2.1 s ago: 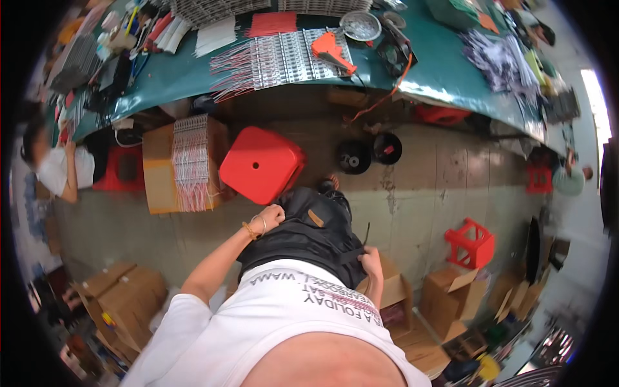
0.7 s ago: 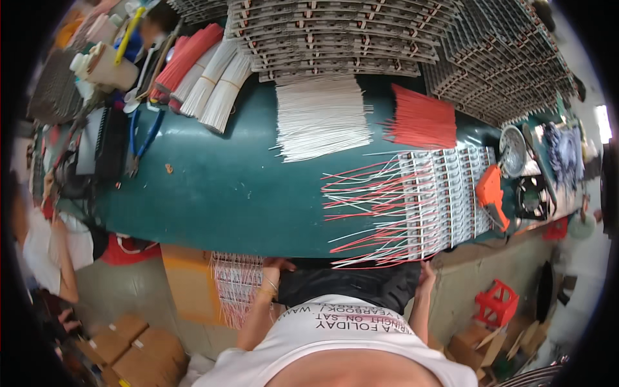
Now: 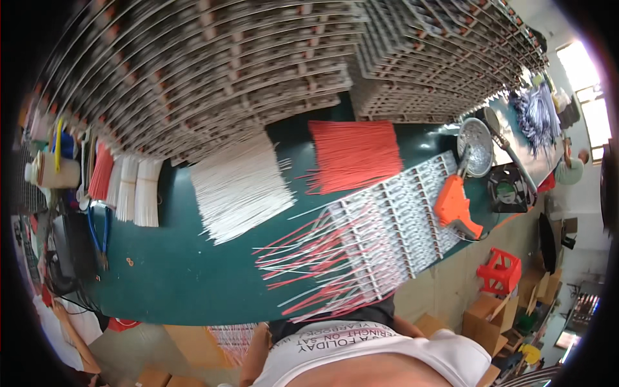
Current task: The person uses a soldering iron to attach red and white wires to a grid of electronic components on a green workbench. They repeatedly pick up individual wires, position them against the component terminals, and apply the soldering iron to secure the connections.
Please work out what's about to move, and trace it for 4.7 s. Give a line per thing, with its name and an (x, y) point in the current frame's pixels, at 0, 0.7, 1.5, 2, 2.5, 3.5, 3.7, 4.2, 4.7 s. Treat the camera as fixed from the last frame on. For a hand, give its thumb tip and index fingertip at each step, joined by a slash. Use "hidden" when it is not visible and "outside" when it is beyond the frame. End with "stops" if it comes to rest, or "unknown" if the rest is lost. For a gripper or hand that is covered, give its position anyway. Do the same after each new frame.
orange soldering gun: (452, 201) (452, 201) (452, 201) (458, 211) (496, 258) (474, 235) stops
bunch of white wires: hidden hidden hidden hidden hidden hidden hidden (238, 200) (236, 218)
left hand: (260, 299)/(264, 298) (253, 307)/(252, 312) (345, 266)/(360, 238) (348, 265)/(358, 240) (342, 267)/(347, 242) (248, 223)/(249, 200) (248, 204)/(253, 185) (244, 193)/(240, 189) (239, 207)/(239, 204)
right hand: (389, 286)/(385, 287) (378, 270)/(374, 269) (447, 218)/(473, 198) (458, 230)/(474, 211) (489, 256)/(486, 230) (466, 248)/(453, 219) (463, 250)/(453, 223) (461, 248)/(452, 219) (460, 244)/(450, 216)

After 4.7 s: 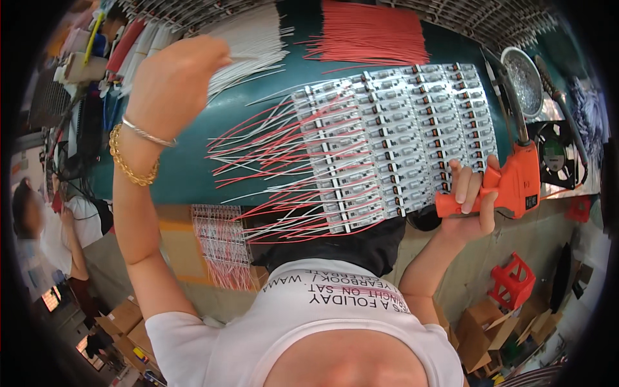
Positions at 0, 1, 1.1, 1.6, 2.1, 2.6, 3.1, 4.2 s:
orange soldering gun: (516, 174) (493, 168) (491, 168) (488, 173) (496, 176) (487, 180) (491, 186) (482, 199)
bunch of white wires: (213, 70) (354, 86) (354, 87) (355, 88) (355, 87) (356, 95) (356, 96) (354, 103)
left hand: (218, 58)/(219, 56) (383, 78)/(374, 74) (382, 78)/(374, 75) (379, 78)/(372, 74) (378, 78)/(373, 73) (390, 89)/(386, 85) (389, 89)/(385, 85) (383, 97)/(379, 95)
right hand: (496, 191)/(489, 148) (485, 214)/(472, 184) (482, 212)/(471, 189) (464, 219)/(463, 205) (477, 222)/(467, 194) (475, 230)/(456, 205) (471, 238)/(459, 206) (454, 246)/(456, 212)

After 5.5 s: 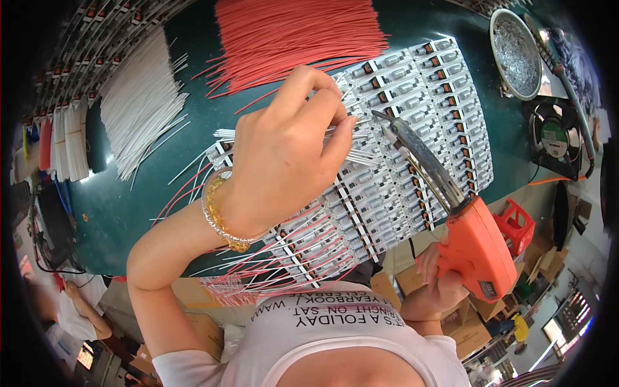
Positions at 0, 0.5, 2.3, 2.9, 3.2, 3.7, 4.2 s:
orange soldering gun: (475, 232) (471, 236) (467, 249) (479, 256) (473, 257) (473, 260) (477, 261)
bunch of white wires: (298, 146) (298, 147) (301, 153) (301, 164) (306, 168) (307, 171) (311, 165)
left hand: (338, 121)/(331, 121) (334, 123)/(328, 120) (347, 135)/(346, 130) (345, 148)/(346, 141) (353, 148)/(353, 144) (354, 148)/(356, 147) (357, 157)/(356, 154)
right hand: (451, 282)/(448, 226) (447, 286)/(442, 238) (441, 290)/(441, 243) (454, 299)/(444, 249) (453, 293)/(443, 247) (432, 292)/(439, 254) (458, 303)/(457, 239)

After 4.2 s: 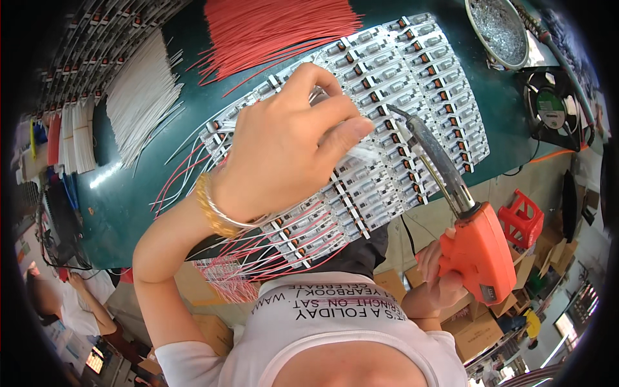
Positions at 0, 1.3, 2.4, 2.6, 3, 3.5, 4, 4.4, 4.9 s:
orange soldering gun: (479, 240) (472, 249) (466, 255) (472, 257) (470, 253) (476, 262) (468, 259) (472, 263) (475, 266)
bunch of white wires: (297, 140) (298, 149) (306, 157) (305, 157) (303, 156) (319, 162) (319, 161) (317, 161) (323, 166)
left hand: (341, 131)/(340, 127) (349, 135)/(346, 143) (352, 151)/(354, 150) (351, 152)/(355, 150) (349, 149)/(352, 149) (355, 163)/(356, 160) (361, 161)/(365, 161) (362, 160)/(367, 164) (363, 172)/(369, 166)
right hand: (461, 285)/(457, 219) (436, 289)/(437, 257) (436, 288)/(433, 261) (438, 288)/(430, 256) (443, 294)/(441, 245) (447, 302)/(446, 247) (442, 303)/(442, 260) (437, 305)/(442, 261) (452, 305)/(450, 248)

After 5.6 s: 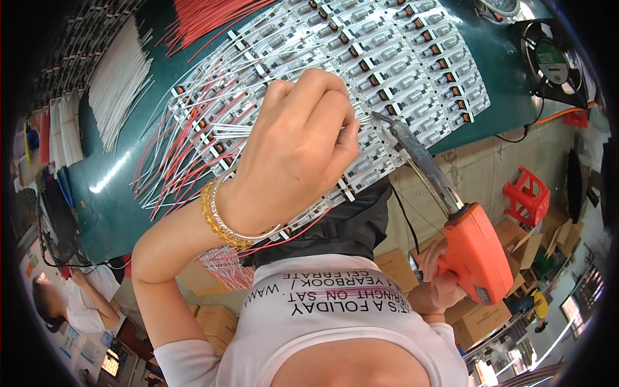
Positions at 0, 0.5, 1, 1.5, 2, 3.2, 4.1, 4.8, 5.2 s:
orange soldering gun: (473, 239) (482, 243) (488, 244) (480, 254) (468, 248) (465, 255) (492, 234) (488, 264) (469, 270)
bunch of white wires: (288, 129) (290, 127) (293, 123) (298, 128) (302, 127) (314, 135) hidden hidden hidden
single white wire: hidden hidden hidden hidden hidden hidden (127, 102) (291, 175) (348, 180)
left hand: (343, 125)/(345, 121) (344, 125)/(346, 119) (338, 126)/(342, 117) (349, 141)/(350, 136) (349, 140)/(349, 138) (358, 147)/(359, 145) (135, 88)/(131, 82) (268, 158)/(260, 157) (351, 171)/(355, 168)
right hand: (444, 288)/(442, 243) (452, 288)/(454, 221) (457, 295)/(456, 233) (453, 299)/(449, 248) (438, 289)/(441, 253) (441, 290)/(431, 269) (468, 274)/(464, 212) (464, 299)/(460, 238) (445, 304)/(437, 271)

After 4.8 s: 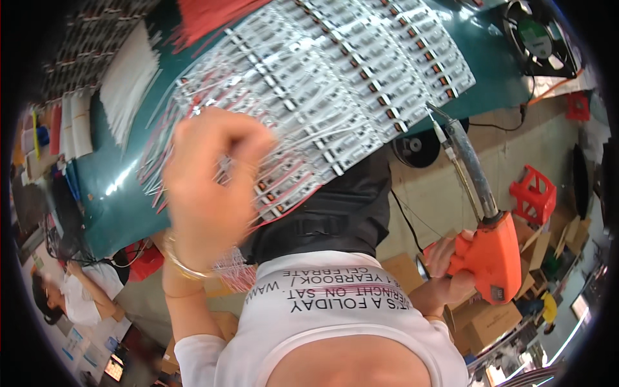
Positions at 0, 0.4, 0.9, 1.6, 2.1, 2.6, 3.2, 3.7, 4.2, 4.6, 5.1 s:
orange soldering gun: (492, 247) (474, 258) (474, 259) (516, 213) (590, 182) (536, 142) (454, 90) (445, 99) (443, 96) (471, 118) (465, 135)
single white wire: (280, 148) (338, 158) (334, 159) hidden hidden hidden hidden hidden hidden hidden hidden
bunch of red wires: hidden hidden hidden hidden outside outside (228, 46) (229, 45) (228, 46) (220, 27) (232, 52)
left hand: (260, 132)/(252, 131) (342, 150)/(344, 144) (341, 152)/(343, 147) (143, 102)/(137, 103) outside outside (271, 26)/(256, 29) (271, 24)/(255, 29) (271, 26)/(256, 30) (262, 15)/(250, 19) (274, 33)/(266, 34)
right hand: (469, 285)/(461, 222) (450, 293)/(441, 263) (436, 293)/(434, 257) (498, 244)/(489, 186) (566, 220)/(572, 201) (509, 199)/(500, 124) (455, 157)/(426, 112) (423, 155)/(415, 139) (428, 153)/(423, 124) (447, 182)/(437, 131) (431, 200)/(433, 149)

